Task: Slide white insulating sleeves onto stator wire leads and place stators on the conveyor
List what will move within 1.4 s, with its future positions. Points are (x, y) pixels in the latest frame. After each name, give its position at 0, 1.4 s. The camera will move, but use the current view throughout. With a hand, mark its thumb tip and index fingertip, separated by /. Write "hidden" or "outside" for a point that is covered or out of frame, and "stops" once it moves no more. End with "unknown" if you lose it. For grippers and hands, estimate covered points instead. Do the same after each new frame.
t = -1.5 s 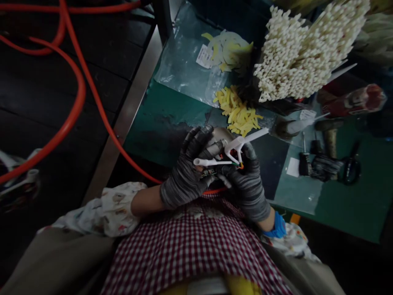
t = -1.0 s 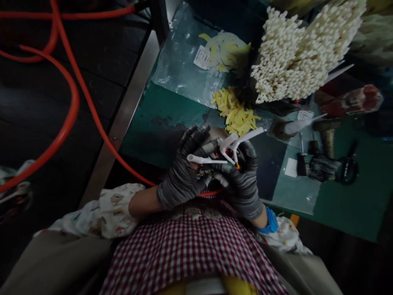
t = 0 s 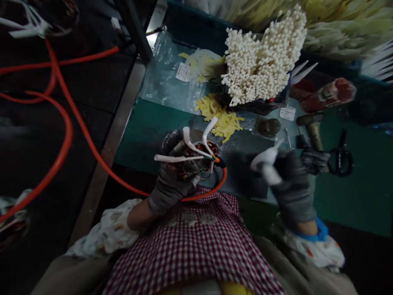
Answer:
metal stator with white sleeved leads and orange cable: (195, 156) (201, 163)
small white squeeze bottle with nozzle: (266, 157) (217, 184)
left hand: (199, 170)/(189, 138) (200, 182)/(198, 161)
right hand: (258, 161)/(263, 158) (214, 189)/(212, 183)

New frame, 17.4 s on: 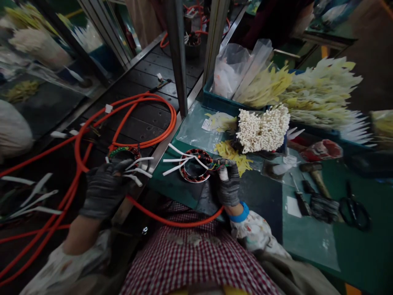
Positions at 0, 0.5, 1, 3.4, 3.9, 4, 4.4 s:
metal stator with white sleeved leads and orange cable: (123, 162) (123, 140) (146, 113) (137, 133) stops
left hand: (128, 174)/(128, 162) (127, 123)/(110, 128) (168, 115)/(142, 106) (194, 185)/(202, 185) (197, 192)/(206, 187) (198, 191)/(205, 188) (195, 190)/(205, 189)
right hand: (221, 164)/(218, 165) (216, 166)/(216, 165) (212, 171)/(213, 171) (229, 171)/(225, 168) (234, 169)/(229, 174) (230, 173)/(227, 175) (217, 178)/(213, 175)

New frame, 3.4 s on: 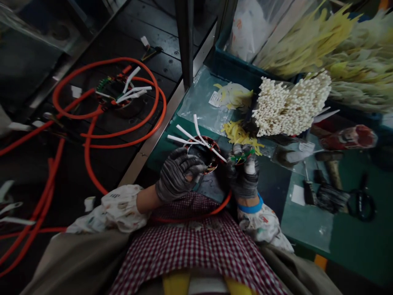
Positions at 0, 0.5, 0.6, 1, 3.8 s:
metal stator with white sleeved leads and orange cable: (201, 156) (202, 156) (202, 155) (200, 156) (204, 172)
left hand: (196, 168)/(205, 169) (199, 176)/(208, 171) (199, 174)/(207, 172) (196, 173)/(207, 173) (202, 187)/(202, 159)
right hand: (237, 155)/(232, 151) (245, 155)/(237, 159) (240, 159)/(235, 160) (223, 163)/(218, 160) (202, 185)/(194, 184)

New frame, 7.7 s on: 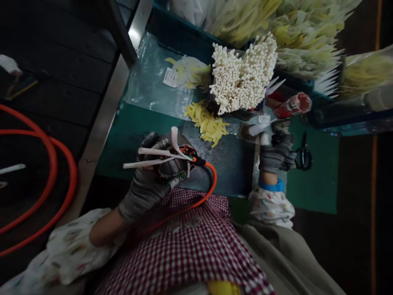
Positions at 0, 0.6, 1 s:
small white squeeze bottle with nozzle: (257, 129) (192, 185) (185, 192)
left hand: (181, 172)/(171, 137) (178, 174)/(166, 147) unknown
right hand: (261, 133)/(267, 130) (194, 188)/(193, 177) (185, 193)/(185, 184)

